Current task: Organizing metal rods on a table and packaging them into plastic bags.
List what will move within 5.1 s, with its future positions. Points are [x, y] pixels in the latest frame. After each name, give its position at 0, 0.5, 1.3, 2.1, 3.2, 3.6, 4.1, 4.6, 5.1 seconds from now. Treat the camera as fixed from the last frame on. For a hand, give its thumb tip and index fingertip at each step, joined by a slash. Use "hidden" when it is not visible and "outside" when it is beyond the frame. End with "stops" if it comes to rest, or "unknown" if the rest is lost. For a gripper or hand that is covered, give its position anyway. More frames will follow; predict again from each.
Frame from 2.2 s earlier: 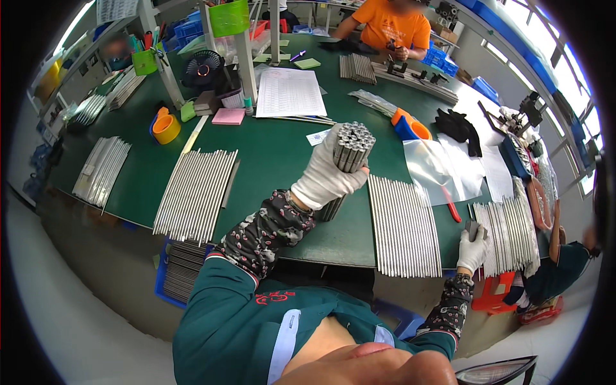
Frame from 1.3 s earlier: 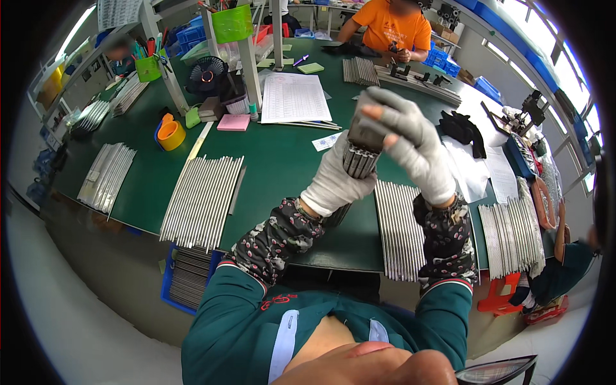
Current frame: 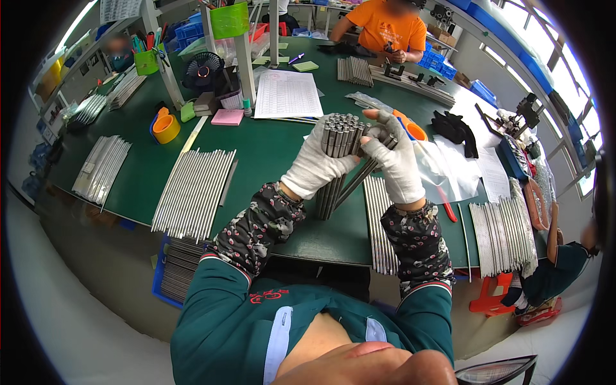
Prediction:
bundle of metal rods: [340, 164] [341, 167] [340, 162] [338, 164] [340, 164] [339, 164] [342, 170] [348, 171] [326, 169]
left hand: [357, 160]/[353, 123] [357, 158]/[355, 129] [352, 153]/[347, 122] [353, 153]/[350, 129] [354, 150]/[353, 130] [352, 150]/[355, 133] [359, 156]/[360, 142] [365, 165]/[356, 148] [312, 160]/[300, 166]
right hand: [362, 138]/[365, 126] [364, 134]/[370, 119] [356, 136]/[357, 118] [352, 132]/[353, 119] [361, 128]/[353, 113] [357, 128]/[353, 115] [353, 135]/[348, 122] [354, 140]/[345, 119] [323, 136]/[320, 126]

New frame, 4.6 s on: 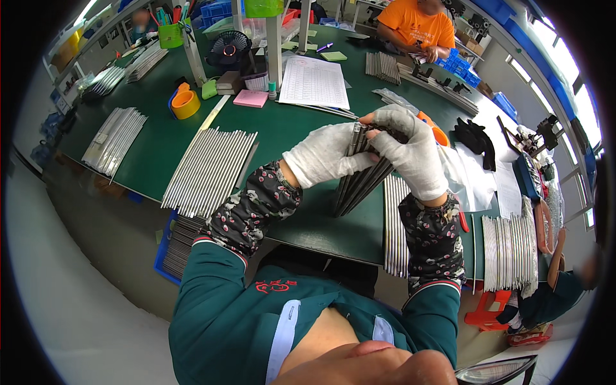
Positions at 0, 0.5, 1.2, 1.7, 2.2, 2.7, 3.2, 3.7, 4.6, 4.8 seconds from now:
bundle of metal rods: [361, 167] [339, 163] [352, 171] [350, 158] [348, 148] [350, 149] [351, 148] [352, 156] [319, 217] [348, 166]
single metal rod: hidden [299, 149] [371, 231] hidden hidden hidden hidden hidden hidden hidden
left hand: [380, 164]/[373, 144] [324, 152]/[311, 156] [361, 248]/[370, 237] [368, 179]/[371, 150] [354, 159]/[354, 140] [350, 159]/[349, 135] [350, 158]/[349, 135] [353, 193]/[363, 166] [340, 181]/[352, 193] [368, 171]/[372, 147]
right hand: [371, 136]/[364, 113] [338, 127]/[337, 117] [358, 136]/[357, 124] [339, 151]/[346, 130] [357, 128]/[357, 111] [365, 132]/[364, 114] [366, 133]/[364, 114] [347, 156]/[349, 114] [296, 243]/[288, 234] [313, 216]/[307, 209]

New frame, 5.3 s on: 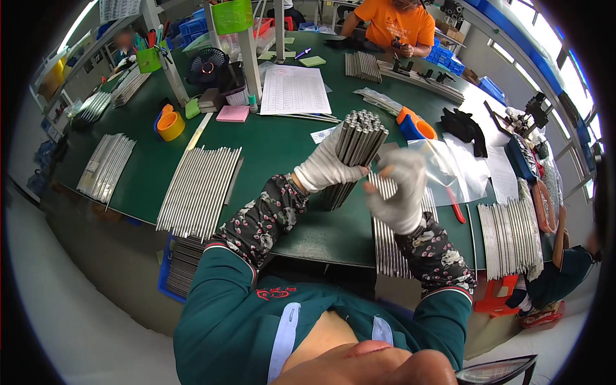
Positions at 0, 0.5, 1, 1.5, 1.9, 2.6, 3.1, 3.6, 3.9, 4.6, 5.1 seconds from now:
bundle of metal rods: [352, 157] [352, 150] [351, 151] [351, 151] [349, 152] [365, 221] [405, 256] [413, 266] [408, 263] [356, 263] [344, 275]
clear plastic bag: [447, 171] [447, 171] [447, 171] [447, 171] [447, 171] [447, 171] [447, 171] [445, 176] [457, 131] [315, 195] [320, 186]
left hand: [369, 173]/[369, 134] [363, 153]/[364, 121] [358, 149]/[359, 121] [355, 149]/[356, 124] [351, 148]/[353, 124] [361, 216]/[366, 200] [426, 166]/[445, 162] [422, 175]/[420, 173] [416, 88]/[426, 69] [302, 246]/[304, 241] [319, 212]/[313, 201]
right hand: [357, 187]/[375, 168] [359, 129]/[357, 107] [362, 128]/[360, 108] [364, 130]/[362, 110] [364, 132]/[362, 113] [436, 236]/[383, 197] [389, 314]/[380, 287] [393, 324]/[388, 295] [391, 325]/[383, 296] [353, 328]/[341, 301] [346, 342]/[334, 316]

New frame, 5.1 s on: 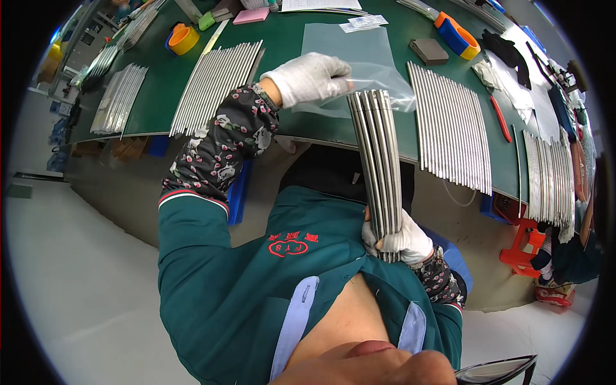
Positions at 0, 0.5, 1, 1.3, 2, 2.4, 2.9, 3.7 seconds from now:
bundle of metal rods: [379, 170] [387, 181] [378, 155] [378, 107] [339, 88] stops
bundle of metal rods: [450, 128] [450, 128] [450, 128] [450, 128] [450, 128] [444, 136] [427, 135] [427, 138]
clear plastic bag: [351, 69] [352, 93] [365, 114] [363, 121] [335, 106] [345, 107] stops
left hand: [352, 92]/[344, 84] [348, 136]/[354, 133] [322, 169]/[310, 161] [336, 194]/[334, 192] [303, 175]/[304, 158] [400, 150]/[443, 136] [373, 154]/[449, 156] [394, 167]/[448, 173]
right hand: [379, 250]/[366, 217] [388, 244]/[371, 216] [380, 200]/[360, 180] [368, 138]/[360, 126] [464, 165]/[465, 157] [472, 149]/[484, 163] [451, 162]/[464, 169] [432, 186]/[412, 184]

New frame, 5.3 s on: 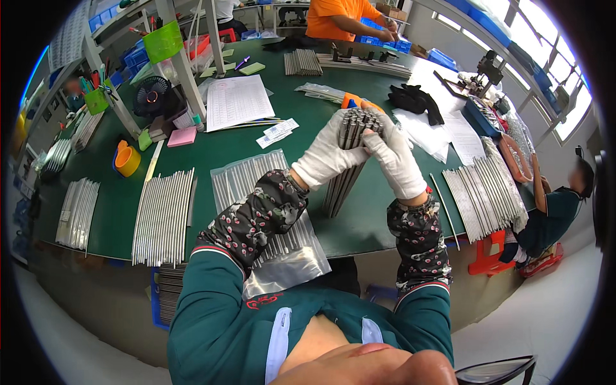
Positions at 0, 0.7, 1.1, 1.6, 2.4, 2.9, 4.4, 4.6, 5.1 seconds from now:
bundle of metal rods: [348, 159] [348, 164] [350, 164] [348, 165] [348, 167] [349, 170] [346, 175] [355, 178] [329, 179]
left hand: [371, 152]/[365, 114] [365, 150]/[361, 121] [361, 151]/[358, 122] [362, 150]/[359, 126] [358, 149]/[357, 130] [362, 155]/[364, 135] [358, 158]/[359, 139] [358, 160]/[361, 146] [315, 148]/[310, 116]
right hand: [360, 133]/[364, 106] [369, 136]/[376, 123] [369, 134]/[376, 118] [367, 129]/[371, 113] [363, 132]/[366, 119] [362, 133]/[364, 121] [355, 137]/[356, 120] [359, 139]/[354, 124] [346, 140]/[343, 129]

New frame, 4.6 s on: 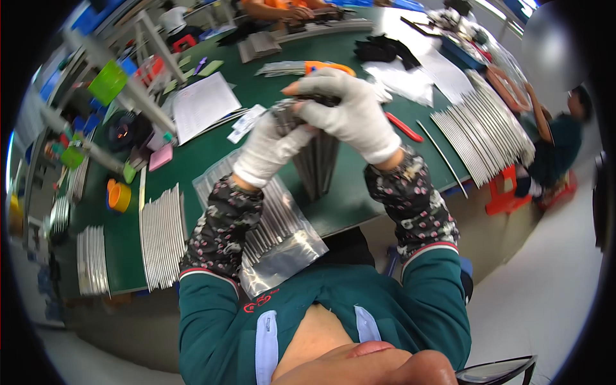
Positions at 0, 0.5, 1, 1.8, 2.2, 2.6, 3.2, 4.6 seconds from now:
bundle of metal rods: [314, 149] [297, 157] [276, 150] [279, 154] [276, 155] [271, 150] [281, 152] [297, 139]
left hand: [313, 129]/[314, 112] [270, 129]/[256, 99] [248, 119]/[233, 99] [247, 123]/[236, 105] [246, 127]/[231, 105] [239, 123]/[226, 102] [249, 126]/[240, 109] [324, 154]/[321, 124]
right hand: [299, 107]/[291, 92] [288, 112]/[283, 102] [278, 118]/[274, 104] [275, 116]/[269, 102] [273, 118]/[267, 104] [276, 120]/[270, 106] [289, 119]/[280, 105] [258, 118]/[268, 68]

